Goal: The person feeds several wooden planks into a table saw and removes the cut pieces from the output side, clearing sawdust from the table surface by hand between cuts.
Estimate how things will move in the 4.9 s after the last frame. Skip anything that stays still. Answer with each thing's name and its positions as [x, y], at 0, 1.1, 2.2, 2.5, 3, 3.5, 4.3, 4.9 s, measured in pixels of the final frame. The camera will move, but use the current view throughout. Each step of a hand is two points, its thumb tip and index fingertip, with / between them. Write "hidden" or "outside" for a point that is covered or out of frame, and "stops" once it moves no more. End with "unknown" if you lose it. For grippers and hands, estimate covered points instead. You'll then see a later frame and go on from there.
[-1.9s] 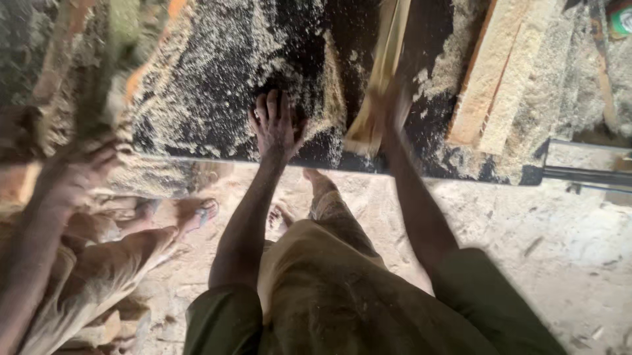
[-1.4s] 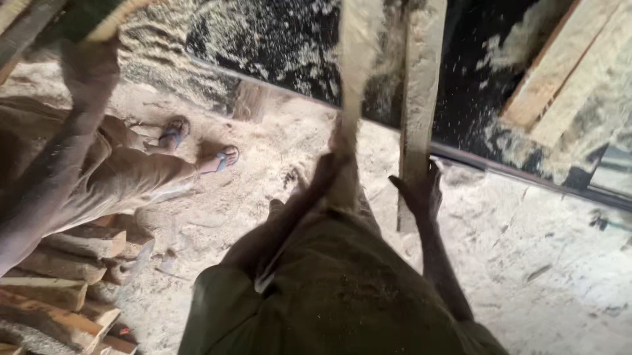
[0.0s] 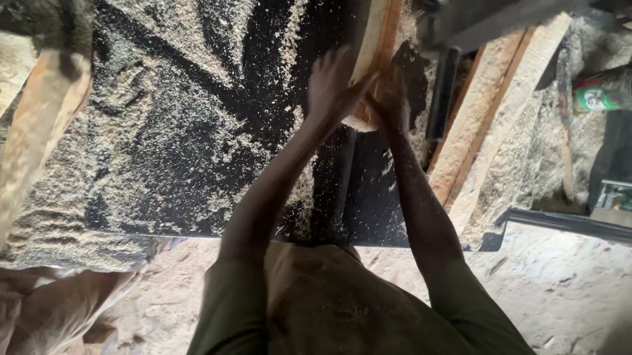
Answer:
short tan plank: [389, 44] [371, 169] [278, 254] [249, 292] hidden hidden hidden hidden
thin curved wood offcut: [367, 49] [338, 179] hidden hidden hidden hidden hidden hidden
long pink plank: hidden hidden hidden hidden hidden hidden [363, 10] [358, 68]
reddish bark-edged slab: hidden hidden hidden hidden hidden hidden [332, 1] [326, 61]
left hand: [376, 77]/[351, 48] [359, 265]/[327, 230] [234, 328]/[247, 312] [228, 334]/[239, 319] [60, 223]/[55, 190] [244, 276]/[232, 260] [334, 53]/[295, 14] [329, 143]/[301, 118]
right hand: [364, 96]/[396, 68] [364, 247]/[385, 221] [298, 246]/[286, 231] [241, 267]/[223, 254] [202, 269]/[185, 228] [318, 261]/[322, 238] [338, 3]/outside [320, 81]/[374, 55]

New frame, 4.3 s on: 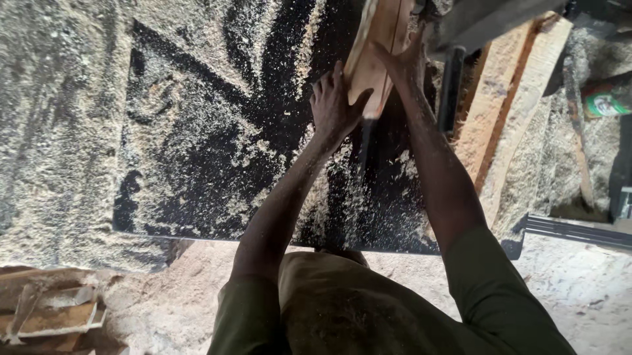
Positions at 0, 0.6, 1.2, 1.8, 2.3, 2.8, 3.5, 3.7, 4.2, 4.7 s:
long pink plank: [393, 49] [386, 101] [381, 166] [396, 185] [506, 151] [518, 152] stops
reddish bark-edged slab: [370, 49] [362, 101] [356, 202] [349, 93] hidden hidden hidden hidden [363, 74] [345, 149]
dusty pink plank: hidden hidden hidden hidden hidden hidden hidden hidden [391, 76] [378, 119]
left hand: [373, 97]/[339, 63] [362, 176]/[337, 151] [354, 325]/[350, 291] [365, 130]/[338, 93] [273, 319]/[252, 299] outside/[237, 342] outside [359, 262]/[352, 235] [365, 124]/[341, 106] [348, 226]/[330, 211]
right hand: [374, 49]/[420, 25] [355, 117]/[406, 95] [386, 236]/[397, 221] [393, 285]/[423, 263] [490, 197]/[527, 189] [354, 248]/[383, 226] [356, 253]/[379, 232] [356, 228]/[382, 202] [356, 77]/[405, 54] [345, 180]/[379, 157]

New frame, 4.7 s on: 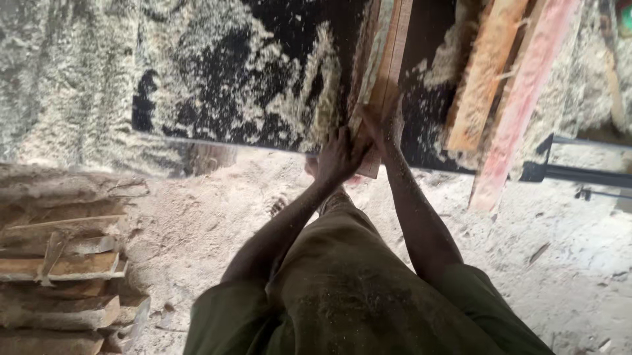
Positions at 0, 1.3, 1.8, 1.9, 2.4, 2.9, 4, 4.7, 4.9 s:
reddish bark-edged slab: [367, 69] hidden hidden hidden hidden outside [362, 83] [232, 222] [158, 239]
dusty pink plank: [388, 79] [485, 121] [487, 104] stops
pink plank with bark edge: hidden hidden hidden hidden hidden outside [376, 85] [353, 273] [339, 283]
left hand: [367, 148]/[350, 135] [270, 265]/[248, 251] [271, 253]/[256, 248] [275, 239]/[260, 233] [320, 176]/[312, 161] [400, 31]/outside [368, 159]/[359, 130] [255, 247]/[227, 221] [209, 243]/[180, 232]
right hand: [363, 110]/[396, 89] [442, 140]/[476, 123] [376, 152]/[398, 130] [377, 152]/[398, 130] [378, 149]/[399, 125] [407, 25]/[424, 10] [358, 110]/[374, 111] [358, 219]/[385, 202] [355, 223]/[388, 200]

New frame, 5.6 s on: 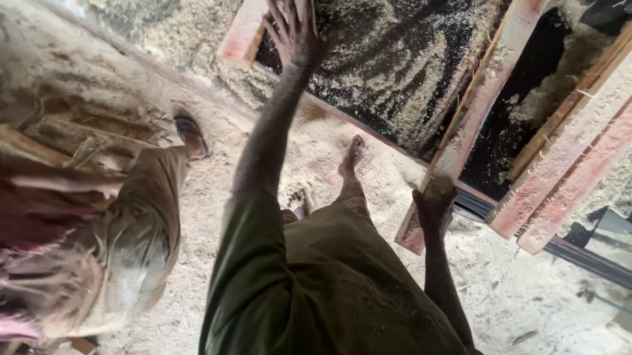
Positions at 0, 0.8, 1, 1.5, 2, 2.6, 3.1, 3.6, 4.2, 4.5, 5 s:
reddish bark-edged slab: [232, 63] outside stops
pink plank with bark edge: [472, 118] [553, 169] [609, 159] stops
tapered red and white offcut: [247, 28] outside stops
pale yellow plank: hidden hidden hidden hidden hidden outside outside outside [438, 129] [451, 146] [581, 118]
narrow brown wood strip: hidden hidden hidden hidden hidden outside outside outside [417, 113] [423, 116] [407, 119]
left hand: [335, 30]/outside [305, 208]/[293, 183] [285, 233]/[269, 222] [281, 197]/[268, 190] [300, 188]/[289, 178] [535, 2]/outside outside [505, 13]/outside [407, 199]/[397, 176] [399, 194]/[389, 179] [389, 189]/[383, 174]
right hand: [415, 194]/[449, 183] [535, 188]/[566, 188] [561, 157]/[599, 155] [394, 129]/[418, 109] [354, 182]/[361, 149] [510, 22]/[562, 5] outside [476, 39]/[497, 41] [411, 209]/[416, 198] [408, 205]/[447, 195] [528, 144]/[573, 139]

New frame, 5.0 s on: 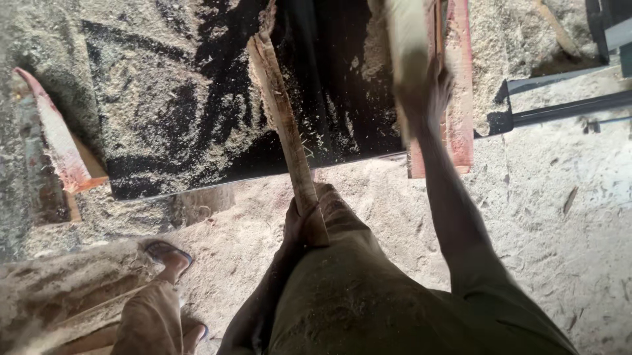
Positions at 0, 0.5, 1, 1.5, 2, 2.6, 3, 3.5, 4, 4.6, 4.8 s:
pale yellow plank: [410, 44] [429, 26] stops
narrow brown wood strip: [288, 138] [283, 117] [172, 31] hidden hidden hidden hidden hidden hidden hidden hidden
pale plank with dark knot: hidden hidden hidden hidden hidden hidden hidden hidden outside outside [313, 6]
thick tan wood slab: hidden hidden hidden hidden hidden hidden hidden hidden outside outside [291, 12]
left hand: [315, 203]/[307, 191] [310, 187]/[301, 178] [184, 42]/[144, 41] [309, 210]/[299, 190] [264, 253]/[248, 259] [276, 234]/[261, 234] [277, 233]/[263, 234] [294, 200]/[283, 192] [300, 47]/[269, 25] [309, 17]/outside [313, 39]/[277, 17]
right hand: [393, 89]/[420, 61] [326, 121]/[330, 92] [324, 120]/[336, 94] [323, 119]/[334, 94] [326, 119]/[337, 92] [328, 120]/[339, 95] [326, 121]/[337, 96] [327, 121]/[338, 94] [318, 43]/[338, 16] outside [287, 17]/outside

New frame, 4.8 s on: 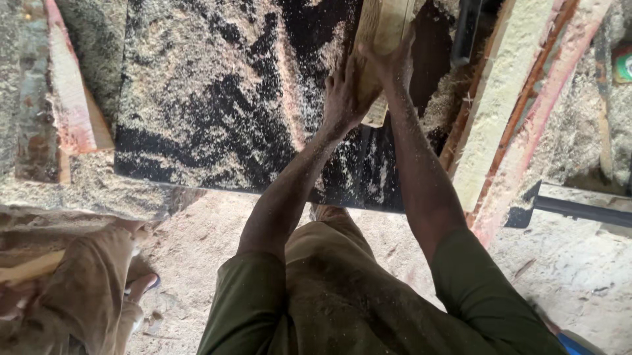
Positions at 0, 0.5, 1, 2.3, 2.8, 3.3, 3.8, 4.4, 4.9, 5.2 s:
pale plank with dark knot: [393, 54] [388, 100] [391, 163] [220, 113] [146, 132] stops
thick tan wood slab: [367, 49] [362, 106] [351, 181] hidden hidden hidden hidden hidden hidden hidden
left hand: [380, 94]/[352, 57] [365, 178]/[339, 141] [347, 300]/[366, 268] [269, 291]/[245, 282] [257, 312]/[242, 311] [257, 280]/[242, 272] [257, 284]/[242, 277] [264, 293]/[253, 285] [308, 252]/[304, 236] [364, 173]/[349, 142]
right hand: [360, 47]/[414, 25] [361, 121]/[397, 104] [397, 222]/[415, 208] [222, 193]/[230, 152] [303, 184]/[312, 153] [377, 176]/[405, 157] [372, 183]/[397, 165] [374, 183]/[399, 165] [375, 183]/[400, 164] [396, 112]/[440, 85]

